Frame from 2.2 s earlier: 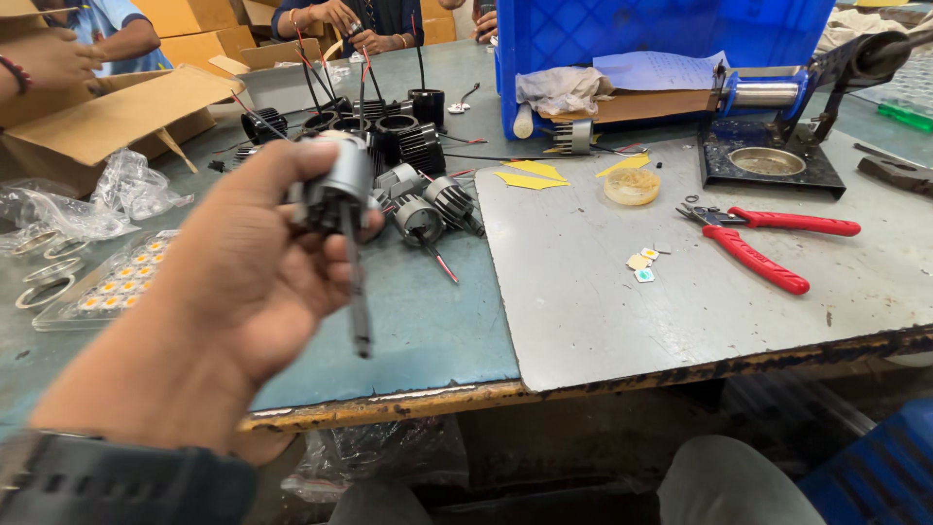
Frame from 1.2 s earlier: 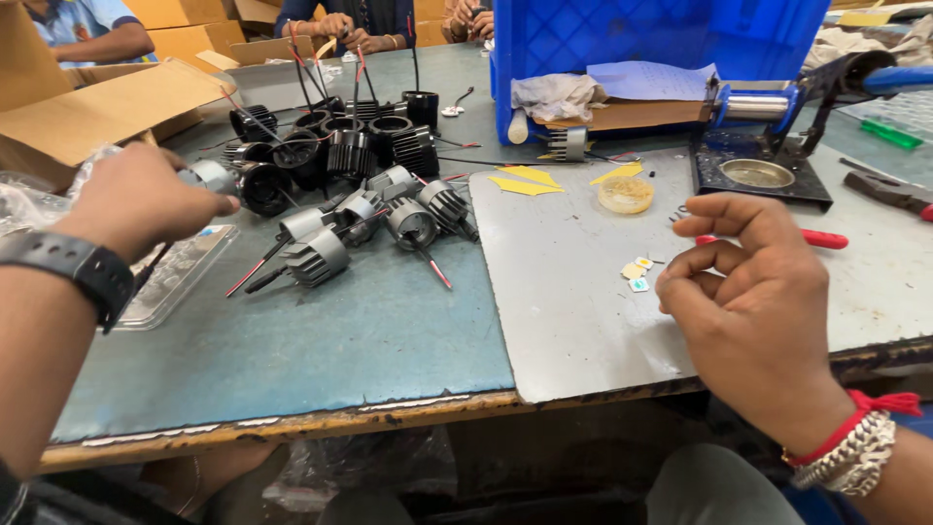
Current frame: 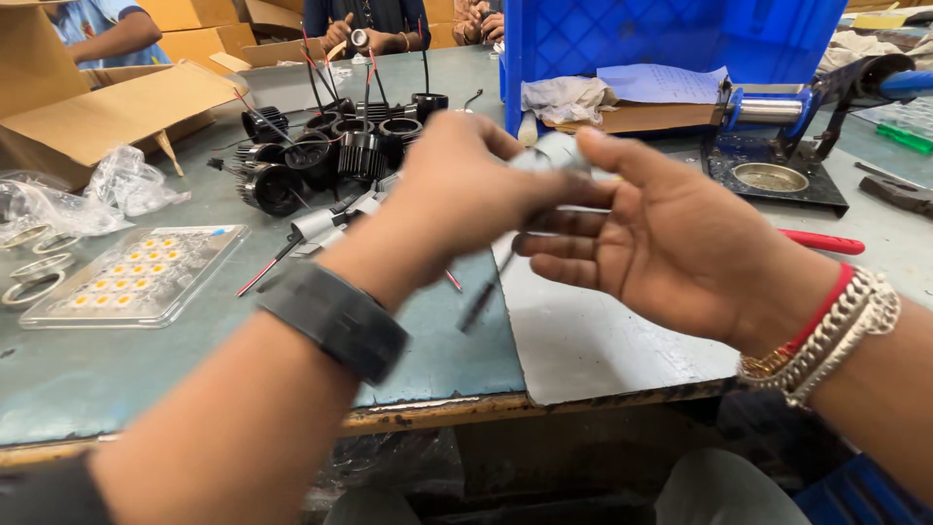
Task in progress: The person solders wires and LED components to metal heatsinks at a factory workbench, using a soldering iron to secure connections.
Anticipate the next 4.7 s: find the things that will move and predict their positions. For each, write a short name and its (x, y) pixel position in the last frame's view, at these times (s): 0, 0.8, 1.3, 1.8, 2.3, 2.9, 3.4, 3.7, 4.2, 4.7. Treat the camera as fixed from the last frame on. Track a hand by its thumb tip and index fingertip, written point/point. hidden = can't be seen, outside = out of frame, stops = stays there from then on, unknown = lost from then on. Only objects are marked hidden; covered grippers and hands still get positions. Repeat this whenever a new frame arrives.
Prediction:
grey finned heatsink with black cable: (551, 160) (210, 236) (212, 257) (219, 257) (219, 257) (231, 248) (238, 243) (239, 243) (145, 222) (145, 230)
clear plastic tray of LED chips: (138, 274) (138, 274) (138, 274) (119, 276) (67, 243) (488, 129) (612, 38) (602, 99) stops
left hand: (574, 180)/(526, 179) (222, 254)/(162, 262) (202, 232)/(152, 251) (142, 226)/(67, 225) (346, 104)/(326, 121) (356, 110)/(382, 153) (258, 263)/(224, 233) (272, 259)/(226, 235) (178, 244)/(132, 216) (209, 216)/(132, 167)
right hand: (594, 147)/(551, 191) (688, 154)/(680, 155) (642, 132)/(643, 126) (633, 154)/(632, 141) (636, 150)/(632, 140) (583, 120)/(560, 133) (659, 20)/(641, 36) (634, 60)/(623, 89) (660, 129)/(653, 137) (699, 134)/(684, 135)

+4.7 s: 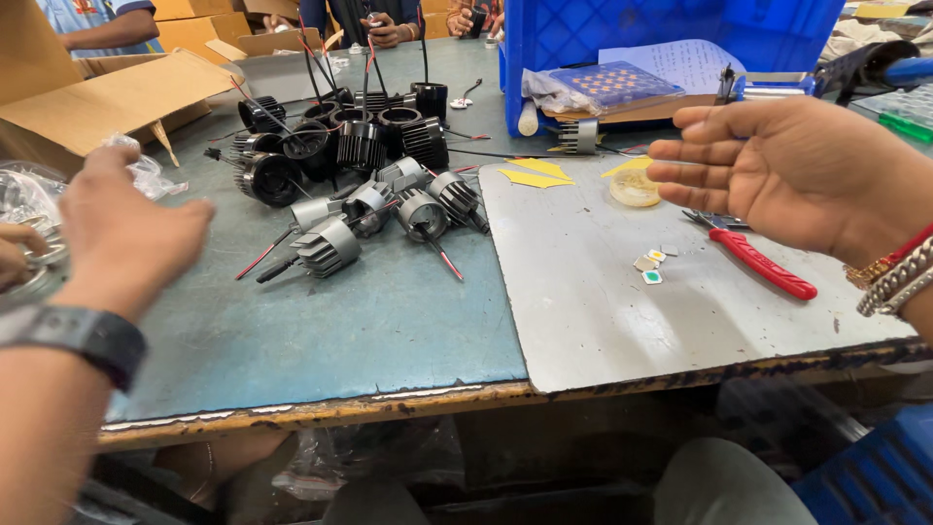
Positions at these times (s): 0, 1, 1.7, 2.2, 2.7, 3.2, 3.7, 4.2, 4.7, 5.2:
grey finned heatsink with black cable: (145, 221) (144, 253) stops
grey finned heatsink with red and black wires: (327, 249) (327, 249) (327, 249) (327, 249) (327, 249) (327, 249) (327, 249) (332, 230) (492, 283) (478, 278)
left hand: (209, 207)/(131, 156) (396, 203)/(363, 156) (418, 252)/(388, 211) (419, 251)/(397, 223) (420, 255)/(398, 228) (421, 256)/(400, 230) (420, 256)/(392, 229) (358, 238)/(342, 198) (525, 265)/(522, 289) (529, 287)/(518, 282)
right hand: (708, 123)/(692, 124) (654, 142)/(642, 156) (584, 15)/(585, 13) (643, 121)/(645, 134) (645, 146)/(651, 133) (523, 204)/(520, 169) (444, 225)/(411, 158) (560, 268)/(534, 215) (572, 264)/(549, 278) (569, 268)/(569, 280)

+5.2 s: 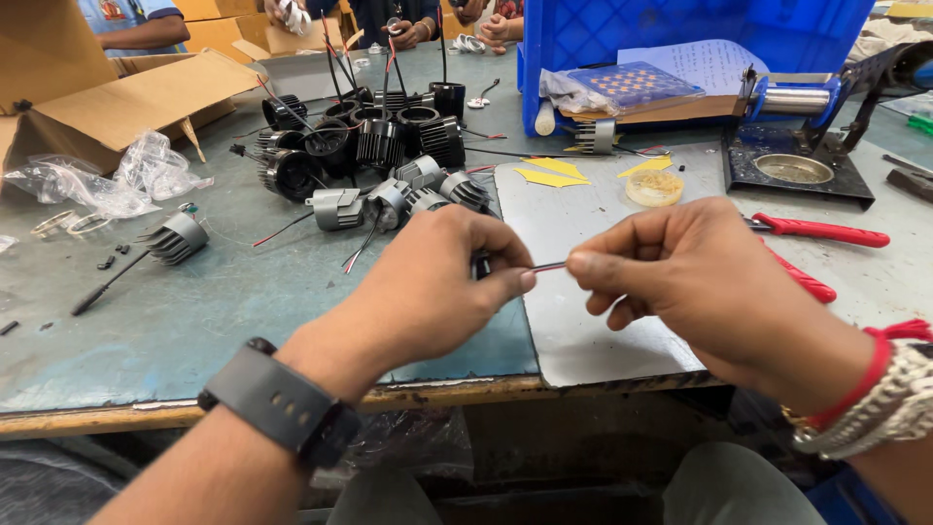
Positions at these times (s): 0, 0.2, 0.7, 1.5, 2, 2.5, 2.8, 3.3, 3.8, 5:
grey finned heatsink with red and black wires: (483, 267) (487, 278) (437, 289) (570, 249) (566, 248) (560, 244) (558, 245) (559, 246) (558, 249) hidden
small round tub of yellow flux: (653, 188) (653, 188) (653, 188) (653, 188) (650, 175) (630, 209) (636, 222) (640, 229) (650, 216) (585, 244)
left hand: (532, 277)/(523, 273) (521, 291)/(519, 282) (561, 265)/(561, 270) (551, 255)/(551, 267) (548, 257)/(559, 255) (546, 249)/(537, 258) (546, 244)/(528, 267) (548, 245)/(529, 270) (548, 249)/(532, 269) (549, 238)/(524, 276)
right hand: (572, 260)/(573, 272) (568, 284)/(581, 303) (572, 256)/(582, 280) (642, 200)/(666, 158) (639, 190)/(677, 121) (634, 230)/(639, 140) (653, 227)/(644, 183) (666, 222)/(641, 187) (677, 193)/(638, 172) (609, 252)/(576, 213)

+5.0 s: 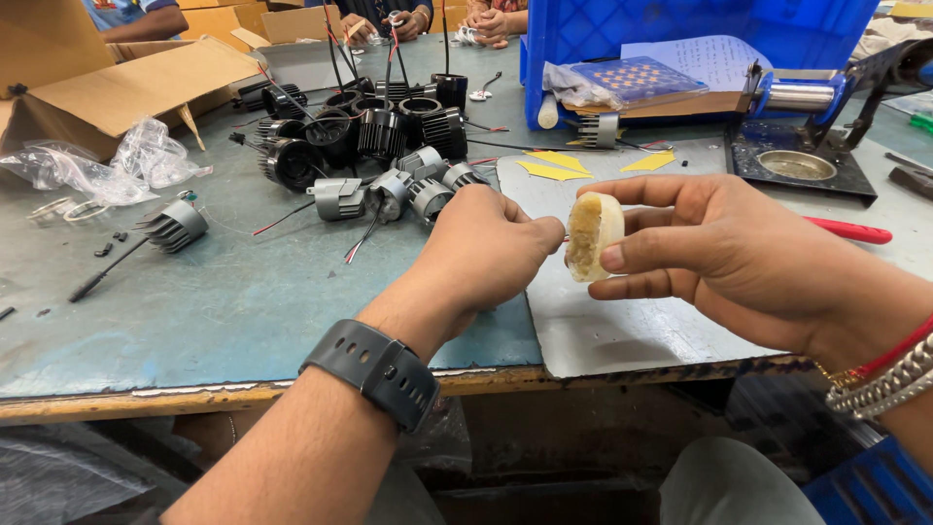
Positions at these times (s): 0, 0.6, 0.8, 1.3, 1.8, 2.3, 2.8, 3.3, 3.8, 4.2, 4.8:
grey finned heatsink with red and black wires: hidden hidden hidden (564, 234) (563, 232) (562, 232) (555, 229) (556, 234) (552, 238) (546, 244) (551, 252)
small round tub of yellow flux: (593, 236) (593, 240) (590, 244) (596, 244) (584, 241) (585, 233) (643, 163) (610, 196) stops
left hand: (557, 230)/(530, 267) (557, 227)/(530, 268) (557, 227)/(530, 265) (554, 230)/(531, 261) (553, 233)/(536, 254) (548, 236)/(535, 255) (542, 227)/(540, 244) (537, 223)/(541, 246) (535, 225)/(539, 244) (529, 231)/(537, 245) (548, 243)/(539, 257)
right hand: (617, 245)/(584, 206) (613, 252)/(586, 207) (610, 258)/(584, 210) (611, 257)/(589, 215) (602, 254)/(583, 213) (601, 242)/(583, 210) (645, 184)/(653, 142) (636, 205)/(649, 164) (697, 253)/(696, 238) (685, 282)/(685, 274) (690, 287)/(680, 281)

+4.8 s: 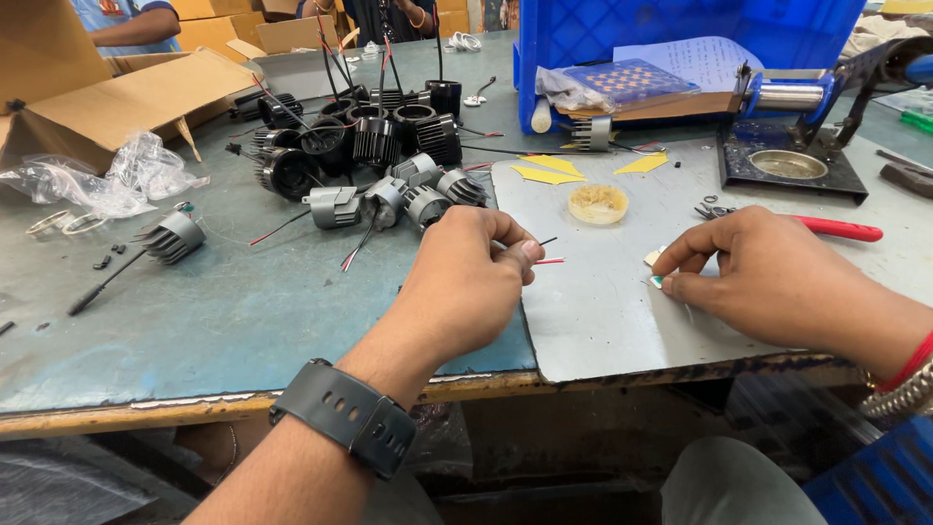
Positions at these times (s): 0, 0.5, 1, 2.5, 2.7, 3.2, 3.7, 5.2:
grey finned heatsink with red and black wires: (539, 258) (537, 249) (522, 248) (501, 308) (502, 311) (509, 284) (515, 275) (495, 303)
left hand: (536, 249)/(529, 263) (529, 238)/(520, 256) (520, 220)/(517, 238) (518, 185)/(527, 205) (516, 190)/(518, 209) (528, 208)/(521, 228) (534, 219)/(526, 232) (511, 202)/(510, 205)
right hand: (679, 289)/(670, 283) (648, 270)/(657, 265) (542, 238)/(528, 244) (544, 198)/(522, 196) (544, 201)/(527, 208) (555, 209)/(541, 224) (554, 219)/(551, 230) (537, 204)/(522, 217)

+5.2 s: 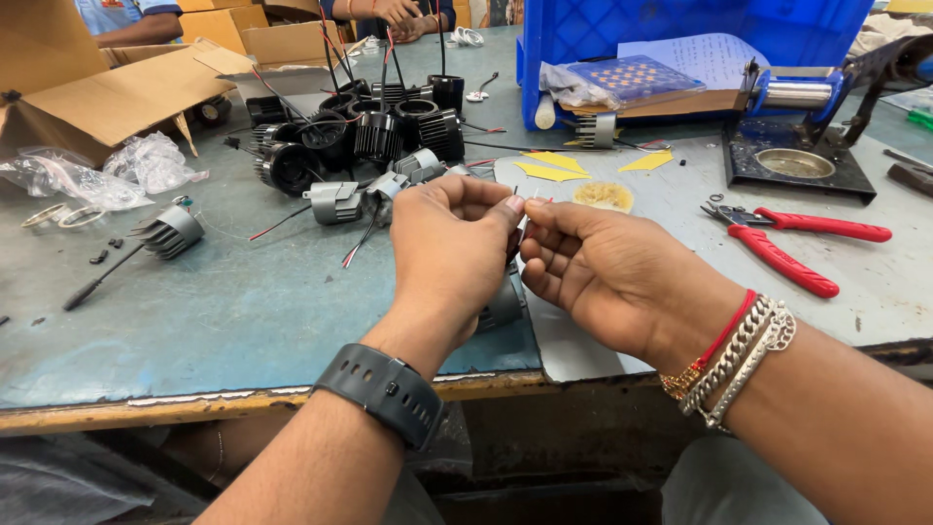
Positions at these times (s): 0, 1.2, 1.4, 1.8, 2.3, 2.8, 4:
grey finned heatsink with red and black wires: (499, 303) (502, 306) (505, 304) (515, 319) (520, 314) (534, 249) (536, 298)
white LED chip with green centre: hidden hidden hidden hidden hidden (658, 282) (648, 301)
left hand: (516, 200)/(514, 203) (508, 207)/(512, 210) (508, 203)/(504, 204) (514, 218)/(524, 216) (526, 238)/(520, 215) (533, 256)/(542, 246) (557, 298)/(552, 279)
right hand: (542, 202)/(526, 215) (538, 208)/(533, 217) (541, 211)/(533, 219) (547, 225)/(536, 225) (568, 240)/(553, 238) (722, 255)/(715, 247) (666, 305)/(661, 296)

